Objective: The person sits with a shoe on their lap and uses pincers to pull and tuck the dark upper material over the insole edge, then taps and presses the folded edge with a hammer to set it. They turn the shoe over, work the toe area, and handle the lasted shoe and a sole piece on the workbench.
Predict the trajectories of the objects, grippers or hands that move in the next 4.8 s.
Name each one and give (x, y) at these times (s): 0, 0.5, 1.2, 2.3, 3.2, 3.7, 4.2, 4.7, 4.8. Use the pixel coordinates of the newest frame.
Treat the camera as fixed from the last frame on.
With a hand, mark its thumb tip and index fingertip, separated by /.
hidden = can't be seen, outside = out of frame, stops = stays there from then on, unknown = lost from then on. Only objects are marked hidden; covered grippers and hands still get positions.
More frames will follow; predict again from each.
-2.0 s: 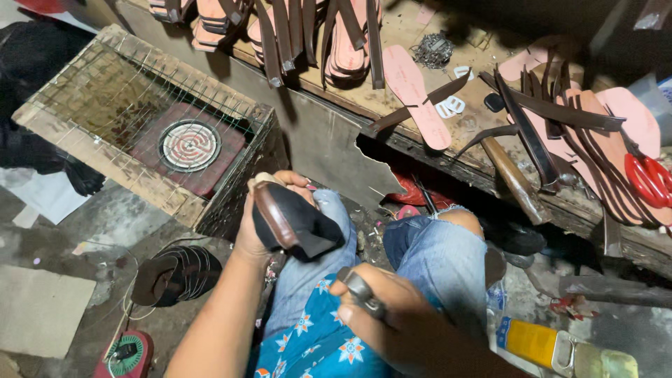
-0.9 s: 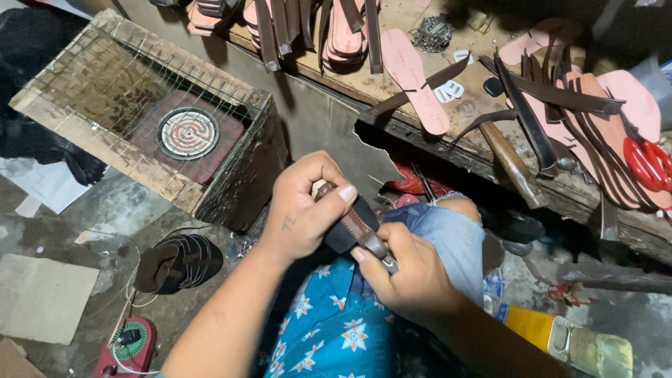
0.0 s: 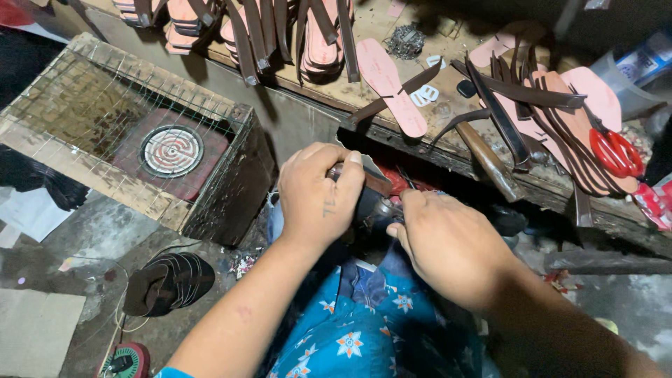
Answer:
black shoe with brown trim on a wooden last: (365, 194) (347, 198) (351, 184) (319, 218) (350, 285) (314, 215) (351, 235) (349, 257) (347, 262)
metal pincers with grey handles: (386, 213) (383, 211) (372, 196) (374, 258) (391, 307) (410, 288) hidden hidden hidden
left hand: (354, 158)/(349, 162) (347, 157)/(336, 168) (343, 130)/(332, 152) (320, 183)/(316, 188) (369, 325)/(347, 235) (324, 236)/(306, 184) (343, 254)/(333, 216) (362, 294)/(348, 238) (358, 297)/(345, 245)
right hand: (394, 234)/(412, 218) (364, 218)/(379, 196) (375, 206)/(391, 191) (367, 266)/(343, 253) (365, 326)/(362, 310) (406, 300)/(399, 285) (395, 298)/(386, 267) (384, 269)/(383, 264) (382, 274)/(381, 270)

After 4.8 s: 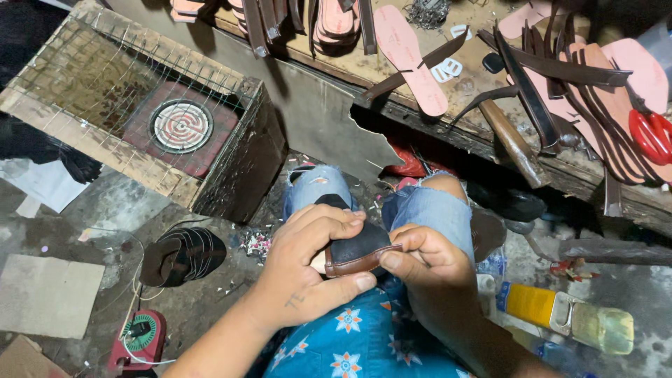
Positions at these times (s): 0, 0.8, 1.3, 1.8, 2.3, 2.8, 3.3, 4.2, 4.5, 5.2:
black shoe with brown trim on a wooden last: (357, 246) (330, 183) (331, 237) (324, 235) (307, 192) (313, 196) (330, 203) (321, 195) (311, 183) (329, 185)
metal pincers with grey handles: hidden hidden hidden hidden (431, 288) (387, 316) (362, 275) (357, 233) (357, 254) (400, 204)
left hand: (368, 283)/(356, 230) (342, 206)/(296, 136) (335, 217)/(335, 149) (326, 193)/(325, 154) (310, 201)/(309, 156) (313, 206)/(315, 165) (338, 218)/(333, 163) (338, 208)/(297, 163) (320, 195)/(302, 143) (344, 218)/(322, 178)
right hand: (392, 259)/(392, 254) (368, 218)/(357, 204) (359, 192)/(363, 177) (381, 225)/(383, 210) (424, 301)/(428, 286) (402, 329)/(366, 304) (355, 289)/(333, 268) (333, 236)/(329, 222) (349, 256)/(337, 241) (366, 216)/(373, 194)

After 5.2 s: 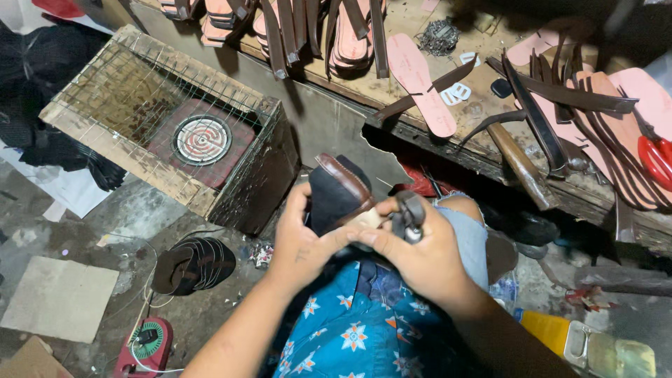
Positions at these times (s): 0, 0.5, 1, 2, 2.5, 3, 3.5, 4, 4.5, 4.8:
black shoe with brown trim on a wooden last: (338, 200) (366, 236) (357, 235) (373, 307) (377, 299) (359, 251) (359, 255) (331, 235) (352, 209) (349, 215)
metal pincers with grey handles: (407, 220) (422, 228) (415, 217) (433, 282) (430, 282) (429, 244) (410, 239) (404, 246) (386, 247) (388, 256)
left hand: (352, 232)/(332, 193) (357, 231)/(367, 218) (350, 205)/(363, 206) (358, 350)/(378, 300) (361, 334)/(379, 295) (358, 271)/(365, 241) (329, 218)/(339, 218) (302, 167)/(320, 178) (343, 185)/(345, 174) (352, 199)/(342, 181)
right hand: (373, 231)/(381, 210) (402, 215)/(394, 193) (391, 199)/(391, 191) (401, 340)/(396, 289) (401, 329)/(395, 276) (393, 288)/(398, 229) (396, 234)/(389, 221) (383, 252)/(378, 222) (379, 268)/(380, 222) (380, 273)/(381, 229)

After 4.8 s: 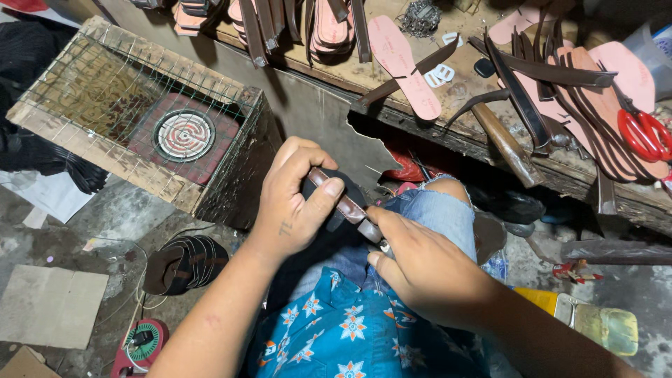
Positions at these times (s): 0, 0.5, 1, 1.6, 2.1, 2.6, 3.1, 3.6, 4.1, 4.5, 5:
black shoe with brown trim on a wooden last: (338, 202) (336, 197) (309, 199) (320, 203) (313, 202) (309, 204) (297, 207) (295, 211) (289, 212) stops
metal pincers with grey handles: (379, 240) (361, 230) (328, 233) (345, 226) (335, 219) (324, 223) (319, 228) (310, 239) (299, 243) (297, 244) (297, 249)
left hand: (340, 185)/(329, 168) (336, 176)/(329, 163) (307, 210)/(313, 171) (320, 214)/(321, 179) (320, 209)/(318, 176) (312, 209)/(308, 183) (298, 215)/(294, 188) (285, 226)/(282, 196) (275, 230)/(269, 202) (272, 232)/(264, 204) (269, 237)/(261, 207)
right hand: (372, 258)/(371, 214) (361, 246)/(372, 232) (332, 251)/(343, 230) (352, 243)/(350, 211) (347, 240)/(350, 220) (336, 239)/(339, 218) (322, 245)/(326, 223) (310, 256)/(319, 238) (296, 261)/(312, 245) (289, 266)/(304, 250) (290, 268)/(306, 252)

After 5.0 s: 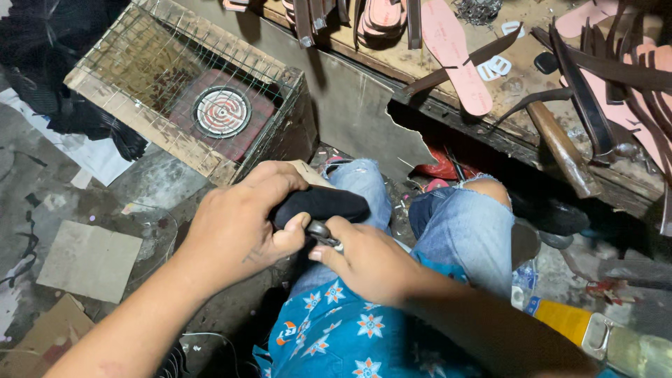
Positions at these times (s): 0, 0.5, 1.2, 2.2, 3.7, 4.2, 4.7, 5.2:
black shoe with brown trim on a wooden last: (320, 203) (406, 198) (408, 197) (414, 193) (403, 202) (356, 220) (380, 231) (390, 229)
metal pincers with grey handles: (327, 237) (372, 231) (384, 251) (446, 296) stops
wooden-handled hammer: (555, 140) (555, 140) (555, 140) (548, 137) (462, 166) (547, 123) (554, 131) (554, 131)
left hand: (301, 223)/(296, 192) (358, 215)/(361, 190) (367, 214)/(363, 187) (376, 228)/(367, 175) (373, 231)/(369, 182) (341, 196)/(348, 143) (376, 198)/(386, 158) (406, 214)/(402, 168)
right hand: (317, 255)/(334, 241) (376, 260)/(386, 246) (394, 275)/(391, 250) (533, 171)/(548, 148) (462, 207)/(480, 191) (537, 150)/(564, 120) (403, 209)/(417, 176) (433, 198)/(437, 183)

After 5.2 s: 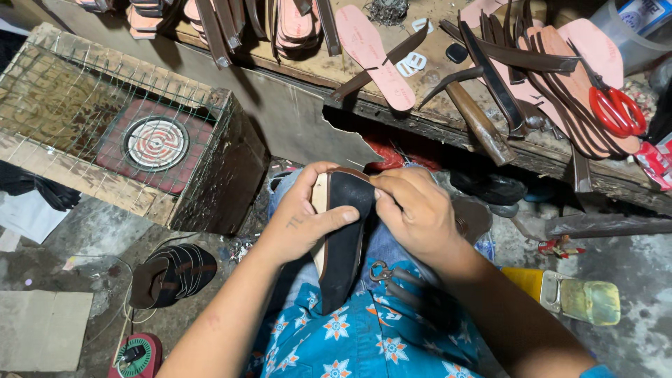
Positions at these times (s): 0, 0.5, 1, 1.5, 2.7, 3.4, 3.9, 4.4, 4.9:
black shoe with brown trim on a wooden last: (341, 233) (349, 232) (372, 242) (376, 244) (378, 244) (368, 249) (377, 239) (360, 259) (350, 262)
metal pincers with grey handles: (404, 287) (399, 285) (429, 229) (425, 215) (436, 218) (428, 226) (401, 254) (388, 275) (379, 280)
left hand: (353, 215)/(343, 172) (367, 208)/(357, 167) (399, 212)/(400, 172) (405, 214)/(407, 177) (416, 214)/(418, 190) (417, 216)/(421, 199) (382, 247)/(390, 218) (366, 273)/(373, 242) (357, 272)/(361, 245)
right hand: (376, 195)/(375, 181) (392, 307)/(401, 273) (425, 249)/(430, 213) (435, 232)/(434, 225) (435, 237)/(441, 227) (433, 243)/(441, 238) (416, 267)/(415, 254) (398, 291)/(403, 269) (381, 300)/(395, 280)

